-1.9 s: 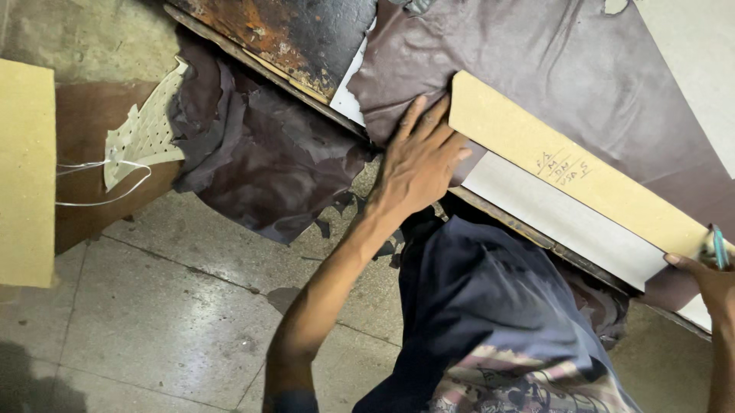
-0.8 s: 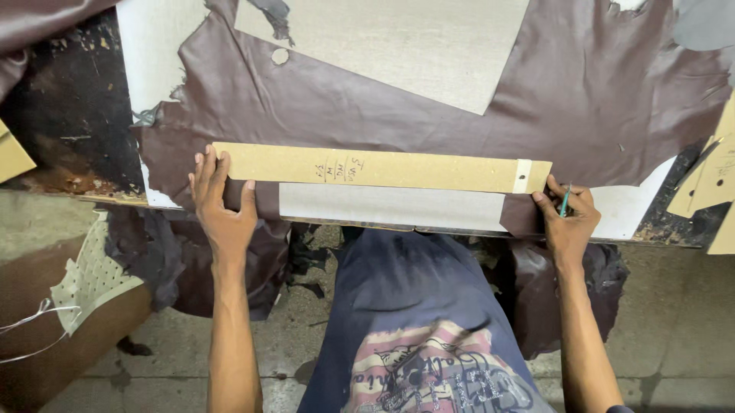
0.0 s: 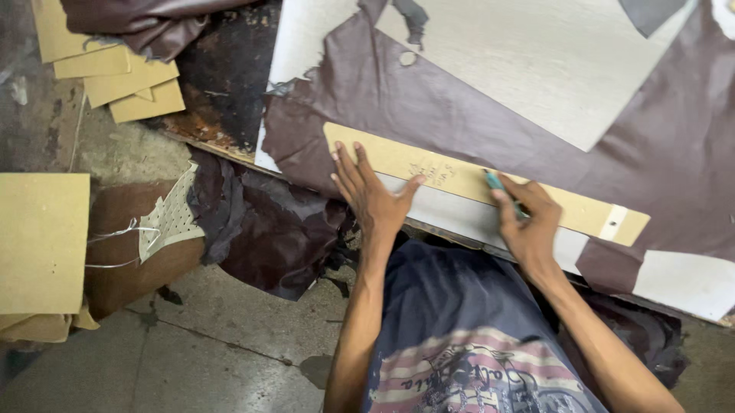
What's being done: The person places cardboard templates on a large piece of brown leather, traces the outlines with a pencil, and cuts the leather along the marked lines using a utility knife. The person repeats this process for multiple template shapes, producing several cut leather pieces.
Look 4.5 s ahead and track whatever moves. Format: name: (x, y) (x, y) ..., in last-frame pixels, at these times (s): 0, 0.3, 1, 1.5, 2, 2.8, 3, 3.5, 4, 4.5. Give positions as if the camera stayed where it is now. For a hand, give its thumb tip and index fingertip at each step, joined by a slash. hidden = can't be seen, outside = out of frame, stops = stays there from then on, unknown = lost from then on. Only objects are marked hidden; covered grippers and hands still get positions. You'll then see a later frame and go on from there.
long cardboard template: (477, 184) (453, 176) (421, 166) (453, 174) (491, 182) (510, 196) (508, 182) (483, 188) (450, 169) (447, 170)
teal utility knife: (503, 193) (338, 121) (475, 162) (571, 190) (678, 234) (643, 286) (715, 307) (420, 244) (270, 121) (285, 134)
left hand: (426, 181)/(352, 144) (411, 179)/(352, 143) (417, 178)/(346, 143) (514, 226)/(517, 185) (583, 252)/(591, 217) (609, 271)/(651, 229) (523, 217)/(514, 180) (365, 143)/(346, 125) (379, 152)/(373, 139) (376, 152)/(367, 133)
right hand: (501, 191)/(504, 175) (356, 135)/(342, 114) (455, 174)/(439, 147) (584, 218)/(575, 187) (687, 245)/(689, 229) (649, 285)/(655, 269) (697, 303)/(703, 296) (416, 242)/(415, 225) (271, 134)/(272, 121) (287, 146)/(285, 129)

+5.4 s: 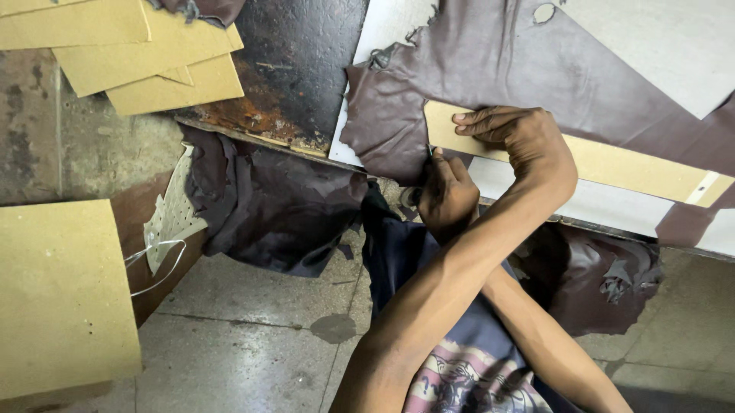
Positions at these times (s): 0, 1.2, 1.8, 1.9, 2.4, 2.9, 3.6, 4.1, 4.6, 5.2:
long cardboard template: (586, 159) (510, 161) (528, 217) (527, 220) (532, 209) (532, 209) (543, 220) (508, 210) (494, 207) (500, 158)
teal utility knife: (433, 154) hidden outside (734, 223) (725, 198) outside outside (709, 244) (704, 244) (730, 230)
cut leather strip: hidden hidden (548, 171) (548, 171) (548, 171) (584, 173) outside stops
brown leather hide with cutouts: (683, 138) (683, 138) (683, 138) (683, 138) (660, 154) (663, 152) (670, 168) (661, 158) (656, 147) (656, 147)
left hand: (489, 140)/(476, 130) (507, 154)/(491, 136) (538, 239)/(542, 210) (535, 256)/(529, 216) (406, 101)/(410, 60) (398, 102)/(400, 61) (413, 174)/(414, 148) (380, 75)/(374, 21) (395, 180)/(379, 168) (428, 95)/(428, 67)
right hand: (436, 174)/(433, 148) (725, 264)/(718, 232) outside (718, 230)/outside (692, 213)/(723, 214) (702, 210)/(706, 222) (729, 233)/outside (655, 244)/(703, 253) (677, 236)/(683, 240) (707, 219)/(705, 224)

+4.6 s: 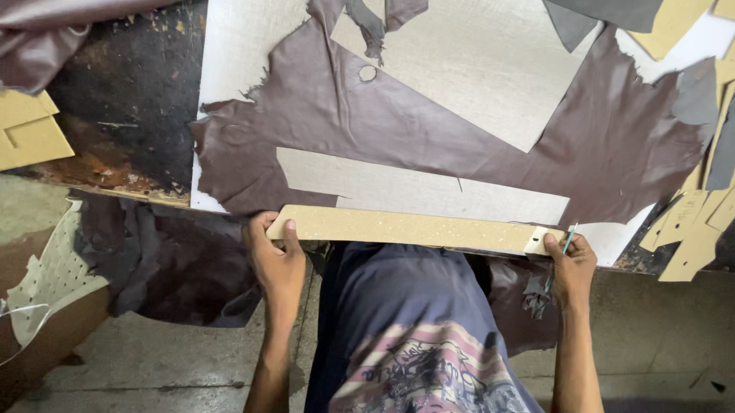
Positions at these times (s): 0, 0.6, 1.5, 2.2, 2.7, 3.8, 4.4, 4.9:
long cardboard template: (416, 229) (409, 188) (410, 196) (482, 195) (539, 181) (457, 142) (410, 141) (413, 142)
teal utility knife: (568, 240) (582, 227) (611, 179) hidden hidden (602, 182) (591, 193) (600, 198)
brown leather hide with cutouts: (517, 172) (517, 172) (511, 162) (520, 163) (524, 160) (542, 123) stops
left hand: (292, 223)/(278, 214) (303, 154)/(300, 132) (292, 156)/(285, 142) (337, 162)/(340, 137) (234, 133)/(198, 98) (260, 145)/(241, 128) (283, 131)/(269, 114) (285, 130)/(271, 115)
right hand: (549, 236)/(555, 239) (565, 220)/(565, 224) (580, 180)/(595, 182) (577, 236)/(575, 236) (597, 216)/(591, 218) (583, 174)/(586, 174) (567, 185)/(585, 173) (573, 187)/(589, 177)

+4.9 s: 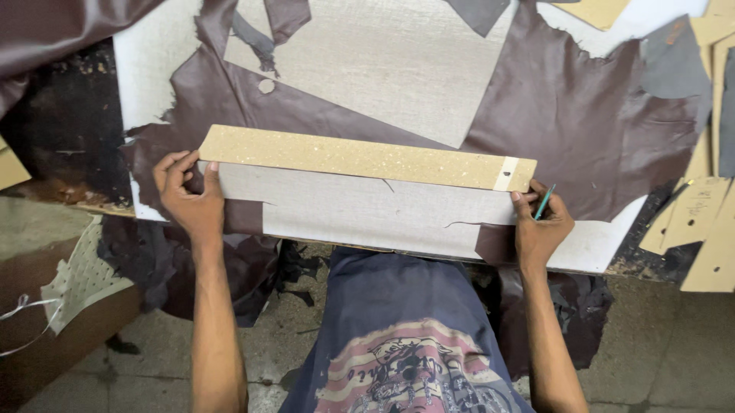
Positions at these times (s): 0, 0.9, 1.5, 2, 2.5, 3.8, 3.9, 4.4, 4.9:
long cardboard template: (367, 158) (311, 158) (265, 157) (256, 149) (298, 149) (345, 151) (350, 154) (361, 160) (307, 152)
teal utility knife: (543, 203) (263, 136) (231, 94) (203, 57) hidden (537, 167) (534, 173) (522, 224) (456, 236)
left hand: (215, 164)/(199, 153) (295, 171)/(221, 146) (273, 163)/(207, 138) (277, 160)/(197, 133) (276, 163)/(201, 133) (482, 211)/(505, 163) (484, 212)/(512, 163) (487, 208)/(512, 165) (213, 162)/(151, 142)
right hand: (514, 193)/(531, 182) (285, 142)/(264, 124) (205, 129)/(164, 121) (227, 82)/(185, 85) (218, 131)/(196, 115) (537, 180)/(540, 163) (530, 182)/(536, 164) (521, 233)/(525, 216) (457, 235)/(458, 216)

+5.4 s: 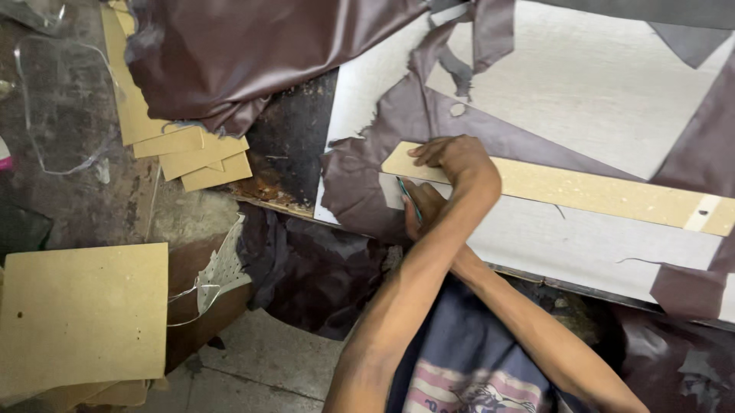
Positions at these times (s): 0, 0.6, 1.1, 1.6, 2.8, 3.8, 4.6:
long cardboard template: (563, 187) (499, 176) (506, 180) (522, 175) (100, 333) hidden (112, 302)
teal utility knife: (409, 198) hidden hidden (565, 225) hidden outside (668, 199)
cut leather strip: (620, 9) (620, 9) (620, 9) (620, 9) (620, 9) (712, 36) (568, 197)
left hand: (438, 163)/(424, 149) (446, 159)/(435, 147) (445, 155)/(436, 147) (430, 150)/(428, 124) (169, 337)/(144, 354) (618, 90)/(632, 71) (450, 161)/(445, 153)
right hand: (408, 205)/(405, 185) (389, 206)/(382, 173) (385, 188)/(369, 163) (562, 235)/(563, 225) (549, 201)/(549, 199) (713, 308)/(726, 283) (655, 212)/(657, 208)

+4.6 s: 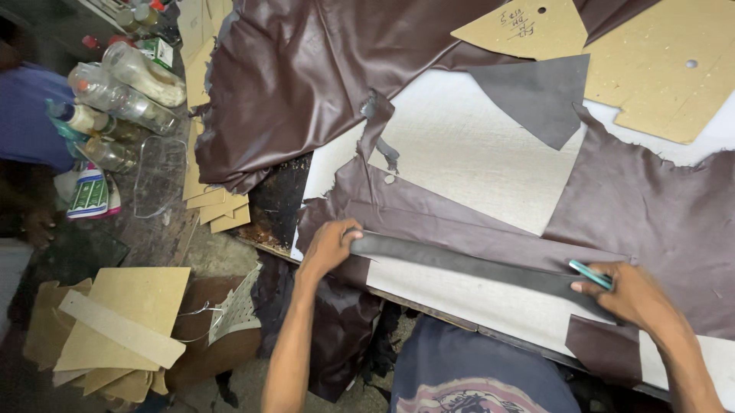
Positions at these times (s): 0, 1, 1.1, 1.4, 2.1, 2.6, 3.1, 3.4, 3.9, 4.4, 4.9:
teal utility knife: (590, 274) (609, 252) (610, 258) (595, 249) (468, 232) outside outside outside (490, 232) (366, 174) (374, 178)
cut leather strip: (477, 267) (445, 226) (445, 230) (438, 225) (386, 211) (628, 230) outside outside hidden hidden hidden
cut leather strip: (488, 243) (488, 243) (488, 243) (466, 233) (415, 208) (643, 230) outside outside hidden hidden hidden
left hand: (359, 232)/(358, 227) (377, 231)/(378, 212) (396, 251)/(398, 224) (406, 256)/(408, 225) (405, 253)/(407, 229) (411, 242)/(404, 210) (416, 241)/(414, 240) (447, 280)/(446, 281) (415, 209)/(416, 179) (324, 182)/(327, 162) (331, 186)/(334, 166)
right hand: (575, 287)/(587, 284) (588, 266)/(611, 270) (590, 270)/(612, 273) (567, 262)/(589, 255) (446, 230)/(459, 244) (717, 246)/(730, 241) outside outside (479, 228)/(480, 210) (361, 185)/(344, 164) (360, 196)/(351, 171)

